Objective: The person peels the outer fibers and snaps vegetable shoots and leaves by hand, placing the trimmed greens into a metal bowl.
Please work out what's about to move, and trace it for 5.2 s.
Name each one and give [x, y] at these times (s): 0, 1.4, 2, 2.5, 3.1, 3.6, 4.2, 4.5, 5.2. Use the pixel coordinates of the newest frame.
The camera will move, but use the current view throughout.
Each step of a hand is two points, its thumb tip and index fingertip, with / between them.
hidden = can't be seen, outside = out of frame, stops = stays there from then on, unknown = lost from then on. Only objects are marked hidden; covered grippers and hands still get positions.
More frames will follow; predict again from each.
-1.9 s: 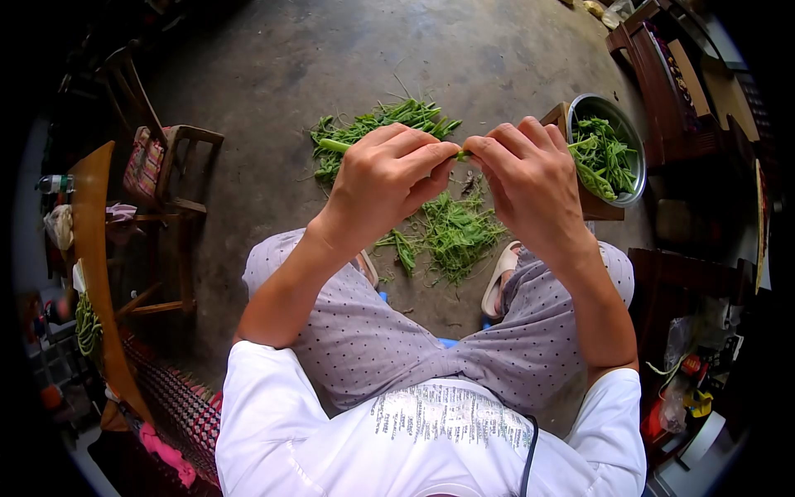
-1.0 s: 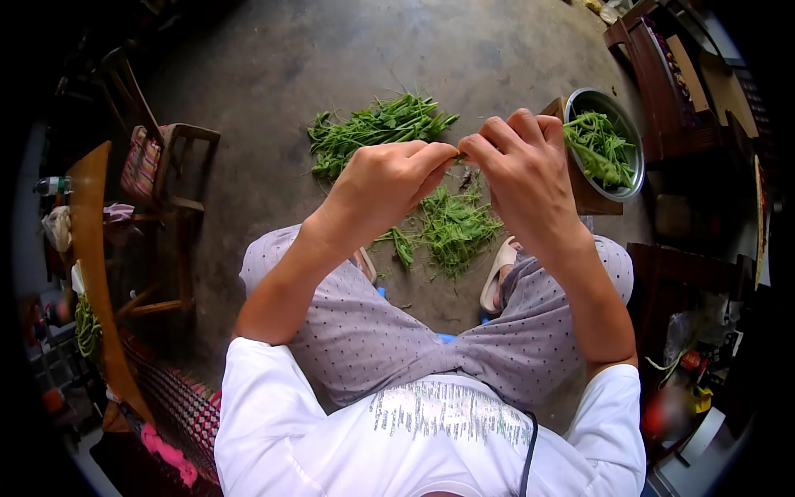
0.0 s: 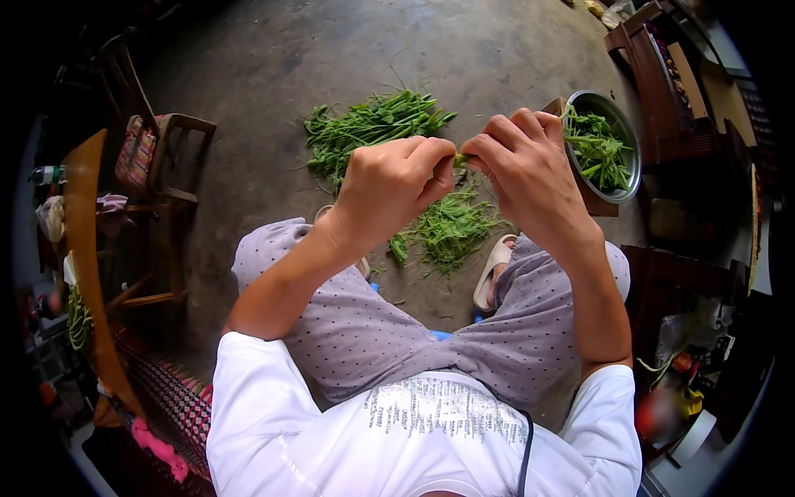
thick green shoot stem: [458, 159] [420, 121] [423, 142] [377, 138] [405, 114] [394, 111] [403, 106] [388, 100] [389, 114]
leafy shoot tip: hidden [482, 192] [508, 203] [426, 222] [437, 211] [448, 201] hidden hidden [435, 205]
bunch of pale peeled fibers: hidden [470, 117] [529, 99] [637, 119] [448, 170] [446, 163] [440, 167] [444, 153] [583, 76]
left hand: [443, 167]/[447, 152] [444, 170]/[447, 157] [423, 190]/[429, 184] [392, 172]/[402, 170] [416, 160]/[435, 148] [413, 161]/[420, 144] [422, 164]/[426, 146] [423, 162]/[424, 148] [395, 151]/[399, 140]
right hand: [481, 162]/[478, 153] [510, 125]/[492, 134] [570, 123]/[544, 102] [645, 119]/[625, 97] [438, 187]/[435, 178] [436, 173]/[435, 171] [438, 177]/[445, 174] [442, 167]/[449, 157] [607, 96]/[579, 68]

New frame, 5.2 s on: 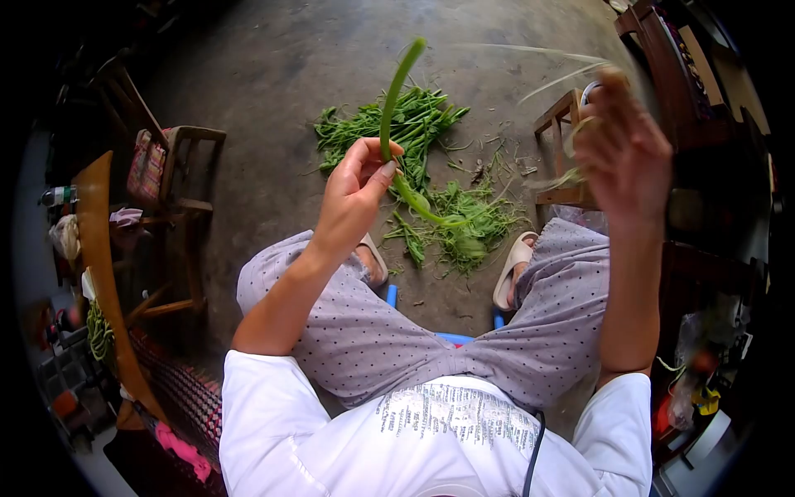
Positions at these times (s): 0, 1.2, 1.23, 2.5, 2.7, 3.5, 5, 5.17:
thick green shoot stem: [386, 124] [411, 120] [409, 120] [383, 133] [356, 126] [365, 114] [394, 132] [406, 137]
leafy shoot tip: [441, 219] hidden hidden [417, 233] [422, 229] [458, 203] [484, 149] [478, 152]
bunch of pale peeled fibers: [596, 72] [471, 172] [469, 172] [591, 92] [674, 97] [482, 155] [456, 184] [449, 189]
left hand: [395, 164]/[399, 151] [426, 180]/[429, 145] [426, 180]/[429, 145] [396, 158]/[401, 143] [384, 150]/[390, 137] [406, 161]/[411, 145] [385, 160]/[419, 145] [397, 166]/[435, 151]
right hand: [624, 95]/[591, 63] [441, 188]/[452, 188] [442, 189]/[453, 188] [643, 93]/[623, 91] [716, 113]/[700, 86] [442, 201]/[453, 172] [451, 208]/[444, 192] [448, 205]/[439, 190]

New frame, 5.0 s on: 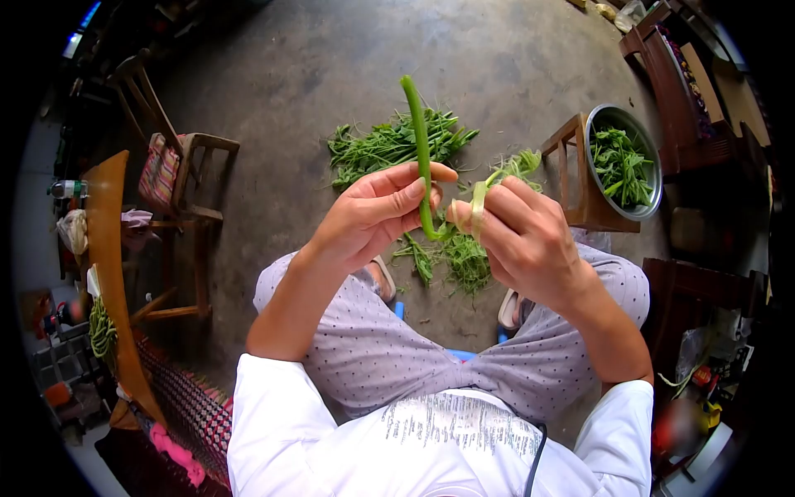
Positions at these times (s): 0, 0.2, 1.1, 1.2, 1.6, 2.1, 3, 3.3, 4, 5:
thick green shoot stem: [422, 155] [432, 160] [422, 176] [426, 176] [441, 184] [450, 211] [419, 223] [433, 213] [445, 213] [526, 200]
leafy shoot tip: [503, 174] [497, 177] [474, 186] [477, 183] [493, 173] [530, 143] [597, 162] [514, 216] [539, 193] [619, 252]
bunch of pale peeled fibers: [477, 205] [470, 209] [501, 165] [504, 164] [517, 156] [553, 127] [617, 103] [565, 164] [555, 155] [664, 207]
left hand: [414, 181]/[444, 168] [425, 186]/[458, 174] [417, 194]/[434, 198] [419, 198]/[442, 197] [429, 218]/[459, 192] [426, 242]/[469, 220] [383, 277]/[440, 253] [398, 276]/[454, 240] [447, 215]/[481, 208] [587, 246]/[584, 237]
right hand: [471, 226]/[467, 212] [469, 224]/[462, 210] [508, 194]/[499, 173] [506, 192]/[500, 170] [516, 182]/[512, 163] [544, 156]/[542, 139] [624, 111]/[618, 118] [552, 158]/[534, 174] [497, 167]/[499, 166] [638, 191]/[626, 192]

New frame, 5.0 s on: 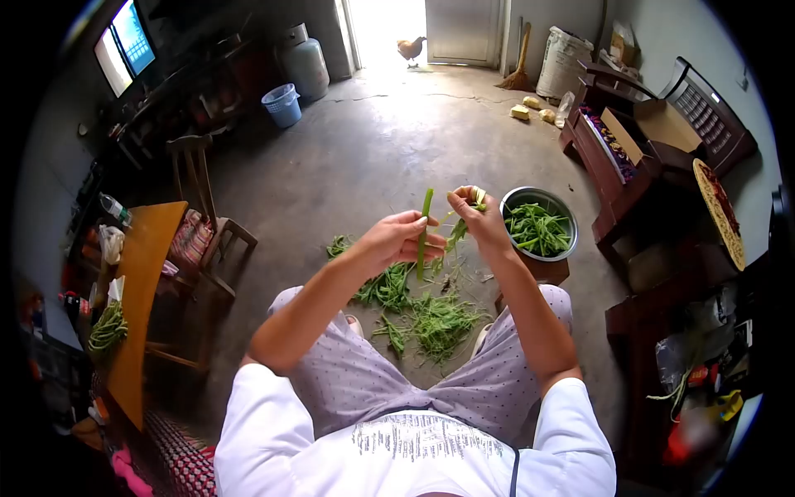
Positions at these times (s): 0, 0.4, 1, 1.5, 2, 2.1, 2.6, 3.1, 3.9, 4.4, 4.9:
thick green shoot stem: [424, 231] [417, 204] [415, 218] [415, 221] [455, 103] [473, 181] [558, 230] stops
leafy shoot tip: [461, 229] [465, 246] [467, 239] [465, 228] [468, 230] [467, 240] [525, 237] [524, 234] [512, 231] [482, 218] [416, 206]
bunch of pale peeled fibers: [477, 198] [481, 211] [467, 220] [466, 211] [467, 223] [466, 234] [529, 228] [527, 223] [515, 220] [492, 199] [427, 196]
heap of green peelings and scraps: [442, 323] [442, 323] [442, 323] [442, 323] [442, 323] [442, 323] [442, 323] [455, 313] [435, 289] [428, 328] [428, 328]
left hand: [426, 219]/[436, 225] [403, 192]/[421, 185] [422, 215]/[423, 204] [418, 214]/[418, 205] [460, 96]/[460, 91] [483, 172]/[484, 169] [458, 247]/[455, 229] [445, 323]/[456, 319] [435, 277]/[440, 271] [411, 261]/[417, 245] [411, 215]/[406, 207]
right hand: [451, 193]/[452, 199] [451, 215]/[448, 218] [439, 232]/[443, 227] [439, 220]/[443, 217] [450, 228]/[449, 231] [452, 239]/[452, 240] [506, 227]/[504, 231] [507, 226]/[507, 229] [494, 222]/[496, 226] [470, 200]/[469, 205] [431, 174]/[410, 188]

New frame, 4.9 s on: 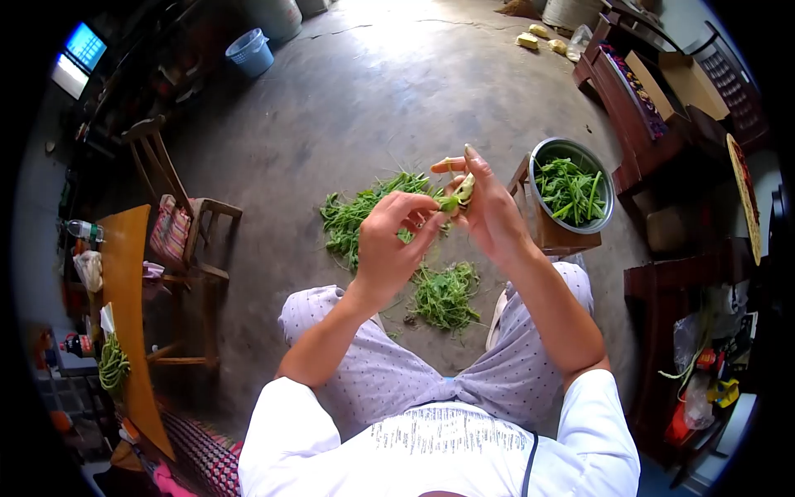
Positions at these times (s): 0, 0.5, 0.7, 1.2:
leafy shoot tip: [448, 203] [390, 209] [384, 209] [396, 200]
bunch of pale peeled fibers: [465, 186] [435, 148] [442, 143] [426, 167]
left hand: [442, 217]/[435, 205] [381, 202]/[388, 199] [377, 200]/[388, 194] [388, 204]/[397, 193]
right hand: [472, 153]/[437, 172] [428, 150]/[413, 162] [446, 140]/[428, 153] [412, 183]/[408, 183]

